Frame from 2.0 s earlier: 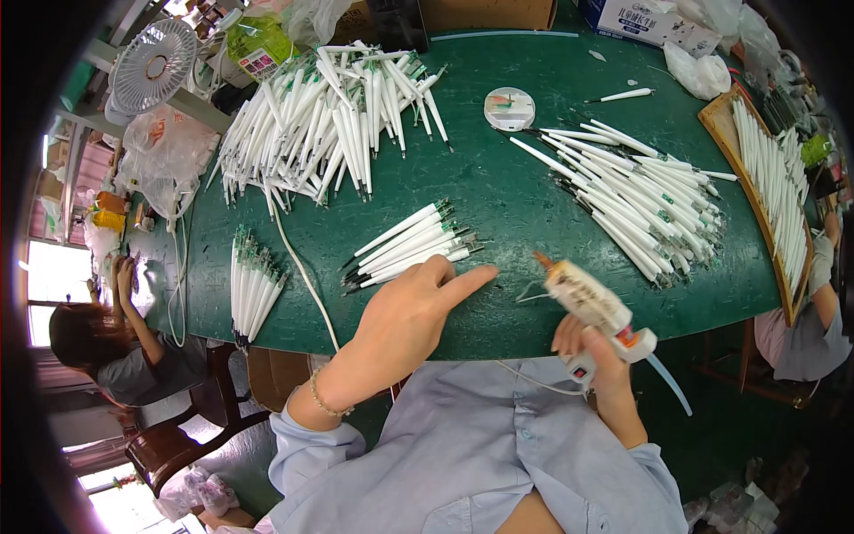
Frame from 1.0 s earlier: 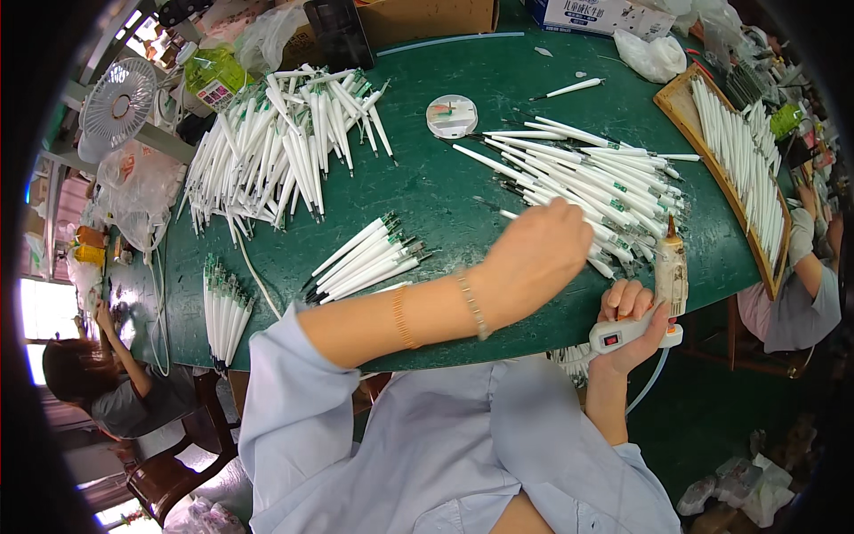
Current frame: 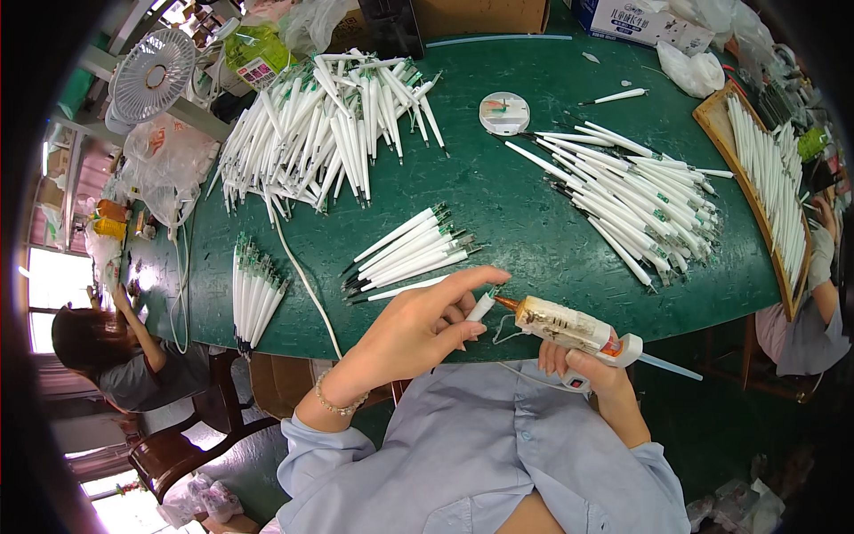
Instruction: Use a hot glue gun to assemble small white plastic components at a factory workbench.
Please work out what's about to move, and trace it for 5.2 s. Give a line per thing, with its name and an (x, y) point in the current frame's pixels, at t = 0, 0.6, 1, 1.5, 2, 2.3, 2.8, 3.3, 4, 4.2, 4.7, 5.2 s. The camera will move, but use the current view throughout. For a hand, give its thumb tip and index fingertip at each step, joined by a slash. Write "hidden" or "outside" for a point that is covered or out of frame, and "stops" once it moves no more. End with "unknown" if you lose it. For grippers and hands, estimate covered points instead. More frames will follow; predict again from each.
white hot glue gun: (571, 328) (571, 326) (571, 328) (613, 292) (642, 291) (698, 292) (714, 295) (605, 315) (566, 323) (566, 322) (565, 322) (645, 288)
white plastic stick with green circuit board: (472, 318) (472, 317) (472, 312) (432, 303) (430, 277) (418, 279) (398, 284) (398, 284) (398, 284) (398, 284) (398, 284) hidden
white plastic stick with green circuit board: (619, 251) (619, 251) (619, 251) (619, 251) (619, 251) (619, 251) (563, 253) (475, 308) (471, 308) (471, 308) (470, 305) (420, 297)
left hand: (475, 332)/(496, 279) (471, 329)/(496, 279) (471, 327)/(495, 277) (435, 313)/(441, 290) (429, 289)/(431, 276) (488, 293)/(510, 272) (600, 291)/(610, 275) (489, 315)/(495, 255) (484, 323)/(502, 269) (483, 321)/(504, 268) (482, 322)/(502, 268) (429, 307)/(428, 296)
right hand: (565, 359)/(554, 359) (564, 357)/(547, 342) (561, 358)/(548, 341) (610, 320)/(591, 341) (638, 315)/(615, 338) (694, 308)/(663, 326) (711, 313)/(680, 325) (611, 349)/(585, 360) (562, 352)/(542, 330) (558, 353)/(542, 339) (555, 355)/(543, 345) (641, 309)/(623, 336)

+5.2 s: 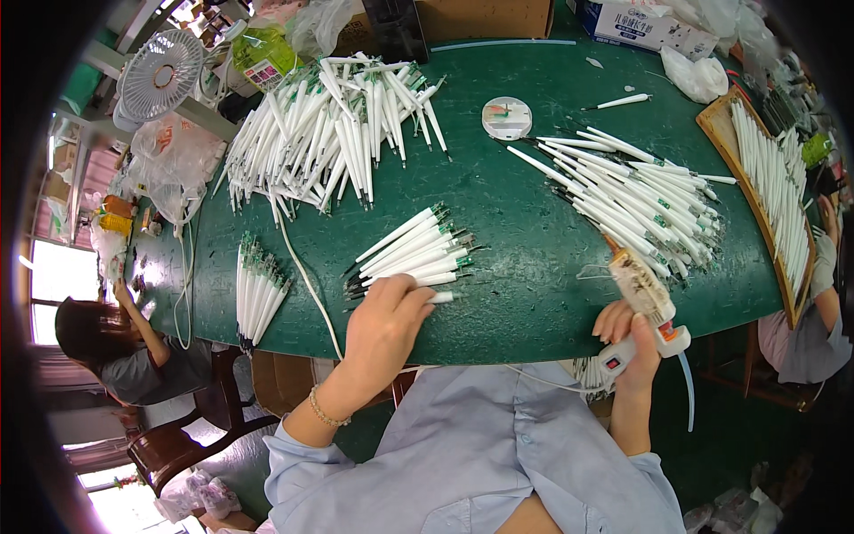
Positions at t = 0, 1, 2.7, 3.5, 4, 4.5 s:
white hot glue gun: (643, 294) (697, 293) (570, 324) (593, 311) (596, 310) (601, 308)
white plastic stick with green circuit board: hidden (593, 221) (469, 306) (470, 307) (473, 312) (482, 314)
left hand: (428, 309)/(428, 298) (618, 266)/(617, 257) (486, 319)/(498, 265) (488, 319)/(485, 271) (490, 323)/(485, 276) (498, 325)/(490, 280)
right hand: (639, 315)/(620, 341) (694, 316)/(663, 330) (569, 351)/(554, 355) (597, 337)/(579, 365) (599, 337)/(580, 365) (605, 338)/(582, 360)

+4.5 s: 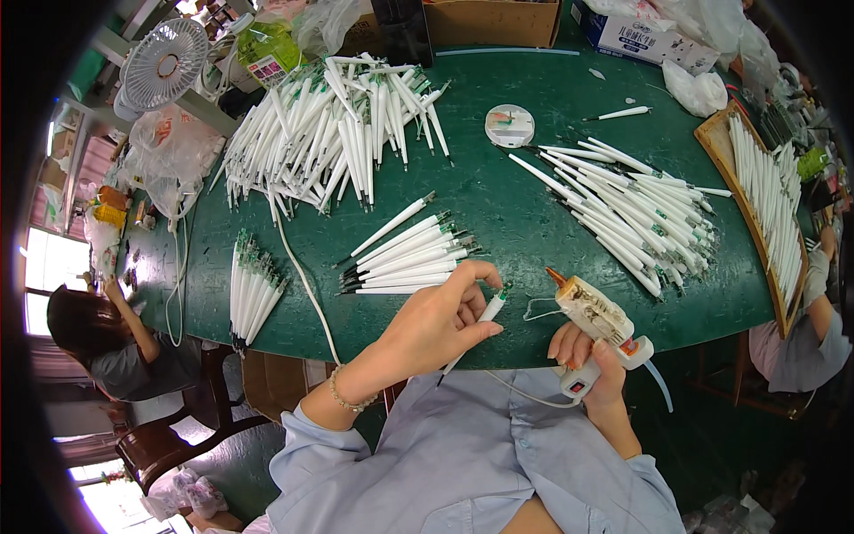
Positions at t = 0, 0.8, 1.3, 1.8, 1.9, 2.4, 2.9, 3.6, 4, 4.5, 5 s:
white hot glue gun: (598, 315) (598, 287) (589, 286) (593, 285) (599, 285) (646, 299) (682, 307) (702, 310) (668, 300) (578, 333) (578, 333)
white plastic stick with green circuit board: (483, 319) (509, 332) (519, 338) (517, 332) (504, 322) (507, 93) (493, 89) stops
white plastic stick with green circuit board: hidden hidden hidden hidden hidden hidden hidden (620, 273) (507, 314) (490, 312) (491, 314)
left hand: (495, 331)/(489, 286) (515, 346)/(517, 306) (528, 352)/(538, 321) (521, 343)/(536, 316) (511, 327)/(526, 300) (506, 99)/(510, 80) (587, 174)/(598, 168) (600, 282)/(614, 260) (512, 324)/(527, 284) (497, 325)/(509, 280) (497, 328)/(513, 284)
right hand: (602, 344)/(578, 366) (568, 318)/(562, 307) (556, 319)/(552, 308) (563, 317)/(556, 305) (570, 314)/(562, 299) (617, 322)/(609, 313) (663, 326)/(646, 320) (686, 328)/(668, 324) (653, 333)/(632, 334) (575, 362)/(560, 353) (573, 363)/(561, 356)

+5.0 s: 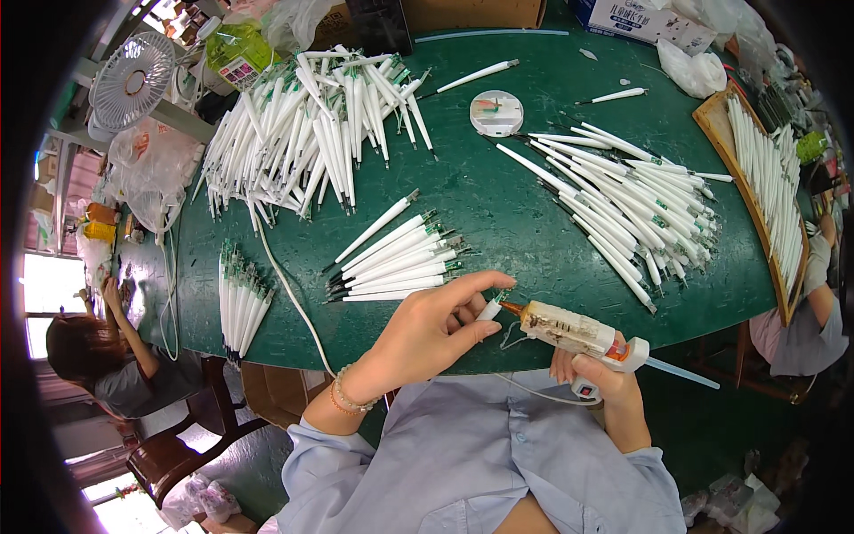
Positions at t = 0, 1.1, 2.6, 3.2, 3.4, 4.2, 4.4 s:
white hot glue gun: (575, 332) (583, 318) (447, 304) (466, 304) (467, 302) (476, 299) (465, 296)
white plastic stick with green circuit board: (476, 75) (476, 75) (499, 59) (515, 60) (520, 56) (495, 39) (492, 57)
white plastic stick with green circuit board: (483, 318) (407, 274) hidden hidden hidden hidden hidden
left hand: (490, 332)/(505, 286) (407, 280)/(427, 244) (475, 369)/(481, 347) (485, 372)/(487, 348) stops
right hand: (571, 365)/(559, 357) (578, 351)/(562, 330) (521, 62)/(520, 53) (506, 87)/(521, 81) (506, 83)/(525, 80) (513, 67)/(520, 59) (516, 69)/(515, 56)

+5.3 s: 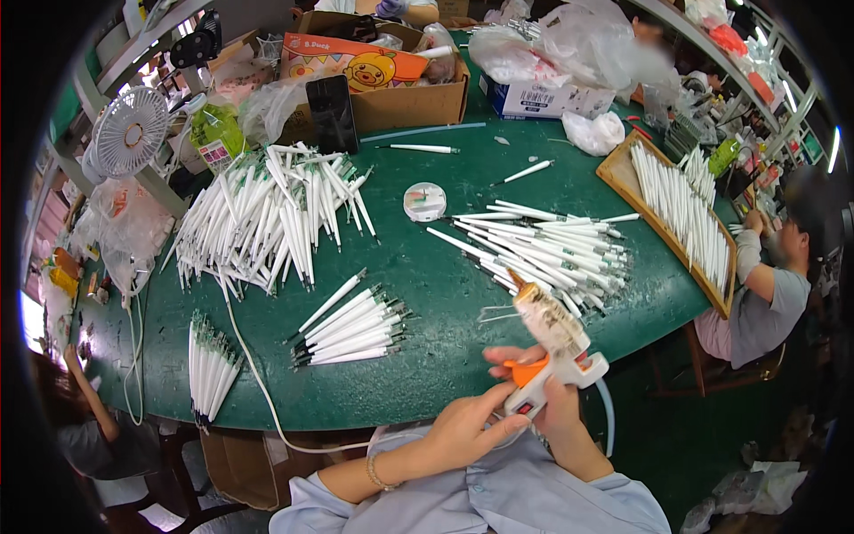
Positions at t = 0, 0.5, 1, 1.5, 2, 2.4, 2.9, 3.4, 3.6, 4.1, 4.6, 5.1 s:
white hot glue gun: (554, 330) (605, 320) (594, 317) (534, 351) (493, 378) (493, 379) (491, 377) (513, 332) (517, 324) (524, 308) (526, 311) (510, 324)
white plastic stick with green circuit board: (460, 244) (461, 241) (461, 229) (402, 381) (403, 387) (404, 387) (402, 384) (410, 369) (420, 369) (450, 373) (462, 367) (485, 356)
left hand: (521, 421)/(517, 394) (470, 251)/(475, 248) (447, 233)/(476, 215) (408, 381)/(412, 324) (405, 393)/(416, 350) (401, 395)/(418, 353) (396, 393)/(417, 347) (411, 361)/(392, 309) (415, 356)/(397, 307) (445, 354)/(427, 308) (441, 337)/(436, 306) (455, 322)/(457, 308)
right hand: (555, 375)/(518, 357) (592, 343)/(582, 345) (576, 344)/(567, 345) (540, 380)/(527, 386) (496, 405)/(479, 398) (494, 403)/(478, 395) (492, 402)/(477, 391) (496, 370)/(493, 376) (488, 364)/(483, 354) (508, 337)/(488, 313) (490, 358)/(490, 346) (471, 363)/(471, 333)

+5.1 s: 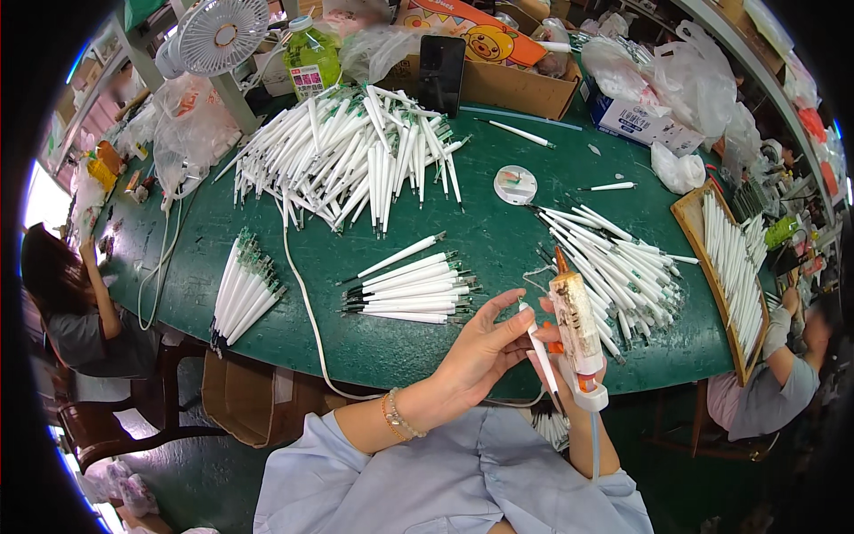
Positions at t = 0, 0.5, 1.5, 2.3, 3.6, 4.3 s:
white hot glue gun: (578, 326) (645, 234) (571, 134) (516, 263) (655, 321) (676, 351)
white plastic stick with green circuit board: (540, 351) (607, 247) (549, 144) (504, 306) (424, 308) (424, 308)
left hand: (526, 309)/(522, 296) (533, 312)/(530, 291) (527, 365)/(537, 327) (468, 339)/(460, 305) (491, 357)/(509, 351) (562, 346)/(583, 326)
right hand: (529, 354)/(539, 325) (598, 248)/(607, 229) (540, 147)/(552, 150) (468, 321)/(470, 278) (635, 340)/(623, 334) (663, 374)/(648, 368)

